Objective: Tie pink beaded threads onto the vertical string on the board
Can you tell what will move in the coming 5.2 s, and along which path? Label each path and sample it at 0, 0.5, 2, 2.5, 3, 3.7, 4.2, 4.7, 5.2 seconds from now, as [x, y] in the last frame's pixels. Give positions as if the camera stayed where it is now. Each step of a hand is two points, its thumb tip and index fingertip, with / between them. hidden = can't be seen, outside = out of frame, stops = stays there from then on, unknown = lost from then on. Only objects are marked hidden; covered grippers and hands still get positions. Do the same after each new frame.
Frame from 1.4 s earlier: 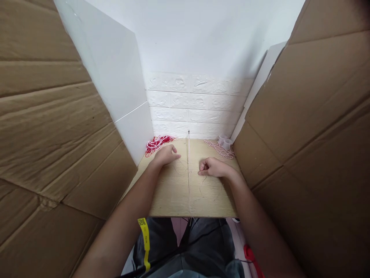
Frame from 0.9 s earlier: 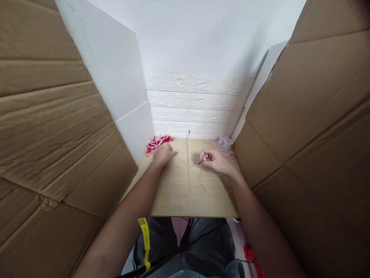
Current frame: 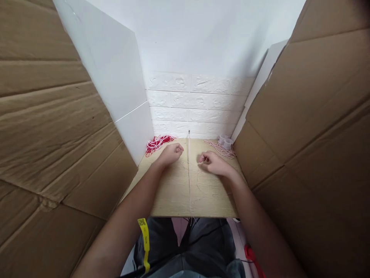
left hand: [181, 151]/[183, 152] [178, 155]/[179, 156] [185, 171]/[183, 169] [188, 169]/[180, 169] [188, 168]/[182, 169] [186, 165]/[186, 170] stops
right hand: [204, 166]/[202, 165] [200, 168]/[201, 169] [198, 172]/[200, 171] [198, 172]/[199, 171] [197, 171]/[197, 171] [193, 171]/[192, 171] stops

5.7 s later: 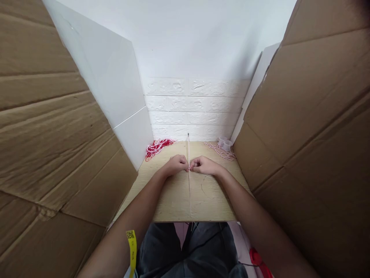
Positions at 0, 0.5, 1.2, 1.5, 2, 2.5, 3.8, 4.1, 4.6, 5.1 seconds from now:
thin pink beaded thread: [191, 170] [190, 169] [191, 167] [190, 167] [191, 164] stops
left hand: [188, 168]/[188, 171] [188, 168]/[188, 171] [185, 168]/[184, 172] [185, 168]/[184, 172] [186, 163]/[186, 168] [186, 161]/[187, 165] [184, 162]/[188, 162] [183, 164]/[186, 163] [190, 171]/[191, 168] [194, 163]/[190, 161]
right hand: [193, 171]/[190, 172] [193, 170]/[191, 172] [194, 169]/[197, 170] [195, 168]/[196, 170] [191, 159]/[193, 164] [199, 149]/[196, 157] [196, 150]/[195, 155] [196, 150]/[193, 156] [196, 159]/[191, 154] [196, 151]/[189, 151]

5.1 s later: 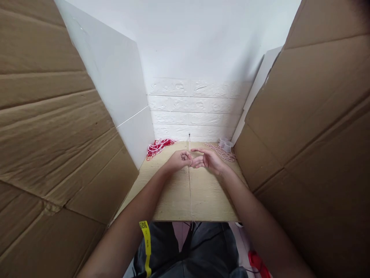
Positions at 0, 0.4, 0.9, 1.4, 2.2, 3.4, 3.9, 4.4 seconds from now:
thin pink beaded thread: [191, 163] [191, 164] [191, 163] [192, 164] [192, 163] [201, 159] [195, 161] [192, 162]
left hand: [195, 163]/[191, 161] [195, 159]/[193, 161] [196, 159]/[193, 161] [192, 161]/[190, 166] [191, 159]/[188, 165] [190, 165]/[187, 169] [192, 160]/[184, 168] [188, 155]/[183, 164]
right hand: [197, 152]/[190, 151] [194, 164]/[189, 152] [193, 167]/[188, 153] [195, 164]/[188, 151] [198, 164]/[189, 150] [232, 140]/[223, 128] [207, 159]/[207, 159] [196, 161]/[192, 152]

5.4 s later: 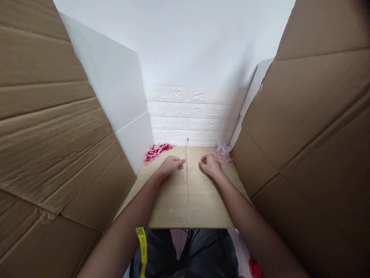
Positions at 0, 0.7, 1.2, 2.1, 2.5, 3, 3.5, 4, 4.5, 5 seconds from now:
thin pink beaded thread: [192, 167] [192, 168] [191, 172] [191, 179] [191, 179] [190, 178] [189, 174] stops
left hand: [187, 161]/[182, 169] [188, 161]/[182, 170] [188, 161]/[182, 170] [187, 182]/[188, 182] [189, 183]/[189, 182] [187, 180]/[186, 182] [182, 164]/[179, 166] [174, 154]/[174, 155] [185, 174]/[187, 174] [185, 175]/[186, 176]
right hand: [202, 163]/[202, 162] [197, 166]/[196, 164] [199, 180]/[192, 178] [196, 188]/[194, 185] [195, 183]/[192, 180] stops

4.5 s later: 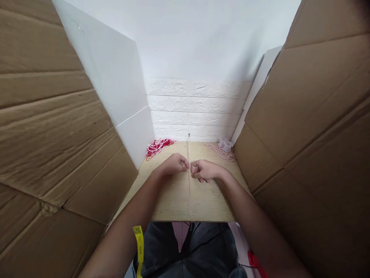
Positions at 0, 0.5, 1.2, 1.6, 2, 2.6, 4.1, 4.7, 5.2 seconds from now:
left hand: [186, 169]/[188, 169] [186, 170]/[187, 171] [185, 168]/[186, 168] [185, 171]/[186, 171] [177, 159]/[177, 159] [178, 150]/[180, 152] [186, 167]/[186, 168] [190, 172]/[187, 174] [188, 172]/[185, 174]

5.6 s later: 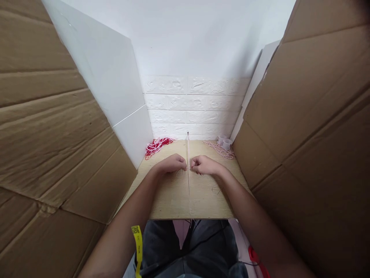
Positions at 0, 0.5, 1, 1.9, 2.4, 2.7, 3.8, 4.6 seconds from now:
left hand: [187, 169]/[183, 171] [185, 167]/[182, 169] [183, 167]/[181, 169] [183, 168]/[182, 171] [181, 164]/[183, 165] [181, 163]/[183, 164] [187, 162]/[185, 165] [186, 164]/[190, 168]
right hand: [195, 171]/[193, 170] [196, 169]/[195, 169] [196, 168]/[197, 169] [198, 161]/[199, 164] [196, 151]/[198, 157] [202, 147]/[203, 155] [196, 152]/[198, 158] [192, 158]/[194, 162]

